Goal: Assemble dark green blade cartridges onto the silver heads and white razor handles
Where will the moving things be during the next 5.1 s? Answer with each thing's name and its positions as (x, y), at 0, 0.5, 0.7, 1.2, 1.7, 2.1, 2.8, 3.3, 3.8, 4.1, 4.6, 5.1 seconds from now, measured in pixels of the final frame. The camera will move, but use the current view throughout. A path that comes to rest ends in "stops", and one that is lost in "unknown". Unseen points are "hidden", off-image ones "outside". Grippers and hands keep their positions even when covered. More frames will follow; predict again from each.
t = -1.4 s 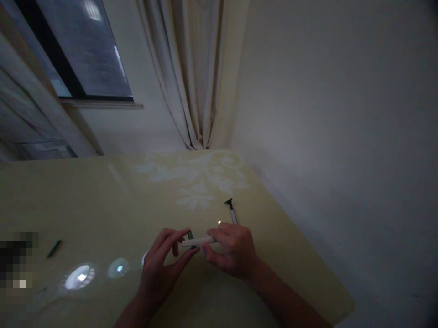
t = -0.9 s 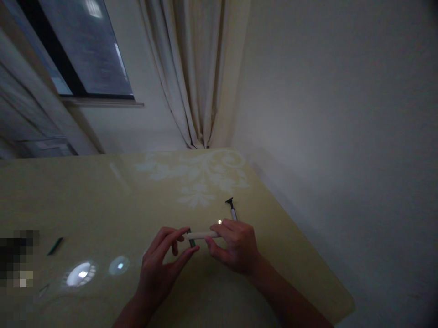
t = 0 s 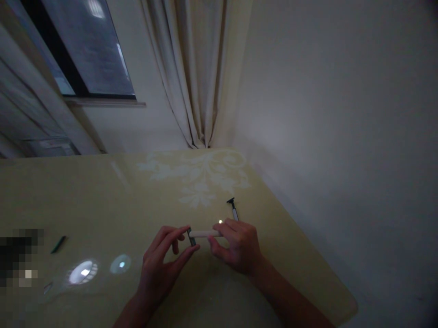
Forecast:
white razor handle: (208, 233) (207, 236) (203, 242) (208, 235) (211, 232) (207, 235) (204, 240) (206, 235) (211, 230) (206, 235) (211, 232) (210, 233)

